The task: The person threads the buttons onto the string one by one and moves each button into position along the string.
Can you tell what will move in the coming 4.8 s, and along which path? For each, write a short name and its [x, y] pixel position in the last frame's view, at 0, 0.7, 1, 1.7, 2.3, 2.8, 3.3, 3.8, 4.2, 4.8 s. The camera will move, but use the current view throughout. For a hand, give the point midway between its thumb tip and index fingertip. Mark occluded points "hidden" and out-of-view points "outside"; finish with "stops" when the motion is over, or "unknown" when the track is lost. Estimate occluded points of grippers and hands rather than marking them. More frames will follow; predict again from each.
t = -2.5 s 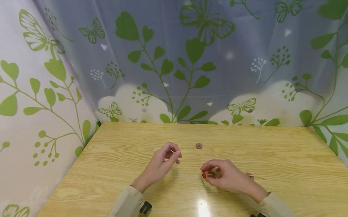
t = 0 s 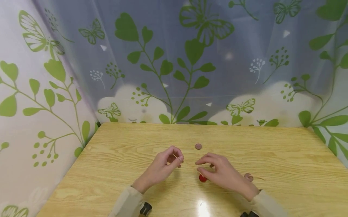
red button: [202, 178] [202, 178] [202, 178] [202, 178] hidden hidden hidden hidden [223, 173] [224, 172]
thin yellow string: [196, 169] [189, 164] [192, 164] [211, 163] [209, 162] [210, 161] [214, 161] [218, 160] [222, 159] [225, 160]
left hand: [183, 156] [182, 156] [182, 156] [190, 156] [191, 157] [193, 157] [190, 150] [193, 144] [196, 142] [197, 143]
right hand: [196, 164] [188, 162] [190, 161] [198, 158] [197, 159] [199, 157] [202, 157] [206, 157] [210, 156] [212, 154]

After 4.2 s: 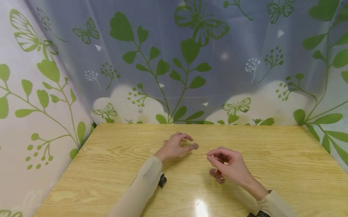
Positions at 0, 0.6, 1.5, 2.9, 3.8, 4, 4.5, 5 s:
thin yellow string: [218, 159] [221, 159] [223, 159] [226, 159] [225, 158] [225, 157] [224, 156] [221, 157]
left hand: [193, 142] [194, 143] [195, 147] [190, 141] [190, 141] [191, 143] [193, 148] [196, 151]
right hand: [206, 156] [209, 154] [210, 153] [212, 152] [211, 151] [211, 150] [209, 149] [206, 151]

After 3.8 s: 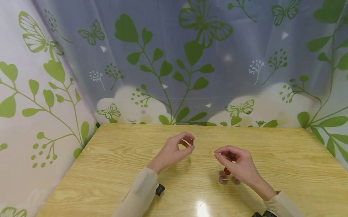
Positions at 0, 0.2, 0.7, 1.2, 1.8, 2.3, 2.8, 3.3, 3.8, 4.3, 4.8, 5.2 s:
brown button: [193, 142] [194, 145] [196, 149] [200, 152] [202, 154] [203, 155] [203, 156] [203, 158] stops
thin yellow string: [228, 159] [228, 159] [227, 157] [224, 159] [220, 159] [218, 159] [217, 160] [217, 160] [216, 160] stops
left hand: [193, 142] [194, 144] [196, 149] [199, 152] [201, 153] [202, 154] [201, 156] stops
right hand: [214, 152] [213, 152] [212, 150] [209, 152] [207, 154] [205, 156] [204, 156] stops

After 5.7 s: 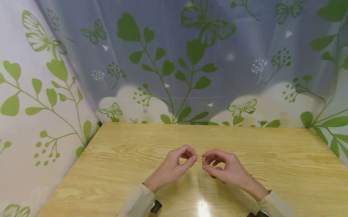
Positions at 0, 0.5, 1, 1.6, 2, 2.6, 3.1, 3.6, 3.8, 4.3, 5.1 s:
red button: [213, 176] [213, 176] [213, 176] [213, 176] [213, 176] [213, 176] [213, 176] [213, 176] [213, 176] [213, 176] [203, 167]
brown button: [203, 162] [202, 165] [204, 171] [206, 175] [206, 174] [203, 174] [203, 174] [203, 174] [203, 174] [203, 174] [197, 166]
brown button: hidden [217, 171] [217, 171] [217, 171] [217, 171] [217, 171] [217, 171] [217, 171] [217, 171] [217, 171] [210, 168]
brown button: [225, 180] [225, 180] [225, 180] [225, 180] [225, 180] [225, 180] [225, 180] [225, 180] [225, 180] [225, 180] [222, 169]
brown button: [238, 180] [238, 180] [238, 180] [238, 180] [238, 180] [238, 180] [238, 180] [238, 180] [238, 180] [238, 180] [238, 166]
brown button: hidden hidden hidden hidden hidden hidden hidden [251, 178] [251, 178] [251, 178] [253, 162]
thin yellow string: [208, 165] [209, 167] [210, 171] [209, 173] [211, 173] [208, 174] [215, 174] [215, 174] [215, 174] [215, 174] [216, 169]
left hand: [196, 156] [193, 157] [193, 157] [193, 157] [191, 156] [191, 157] [191, 157] [189, 157] [188, 157] [184, 158] [172, 149]
right hand: [202, 159] [201, 163] [203, 169] [204, 172] [204, 173] [207, 170] [233, 170] [241, 176] [244, 176] [250, 176] [257, 159]

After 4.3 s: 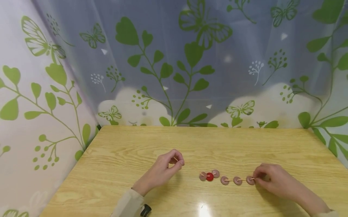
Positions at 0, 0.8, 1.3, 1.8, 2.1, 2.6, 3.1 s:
red button: [209, 177] [202, 169] [199, 159] [192, 149] [188, 145] [186, 141] [188, 139]
brown button: [203, 176] [196, 167] [193, 157] [187, 148] [182, 144] [181, 140] [183, 140]
brown button: [216, 174] [209, 170] [207, 159] [200, 149] [195, 146] [193, 141] [194, 140]
brown button: [225, 180] [221, 170] [220, 160] [211, 149] [206, 146] [203, 141] [204, 140]
brown button: [238, 180] [237, 167] [235, 159] [226, 148] [220, 144] [216, 140] [216, 139]
brown button: [250, 180] [252, 163] [251, 156] [241, 146] [234, 141] [230, 137] [228, 140]
thin yellow string: [215, 175] [215, 170] [212, 160] [204, 150] [199, 146] [197, 141] [197, 140]
left hand: [183, 160] [171, 151] [164, 144] [158, 136] [155, 133] [155, 130] [157, 133]
right hand: [249, 177] [255, 160] [254, 152] [244, 144] [237, 139] [232, 134] [231, 137]

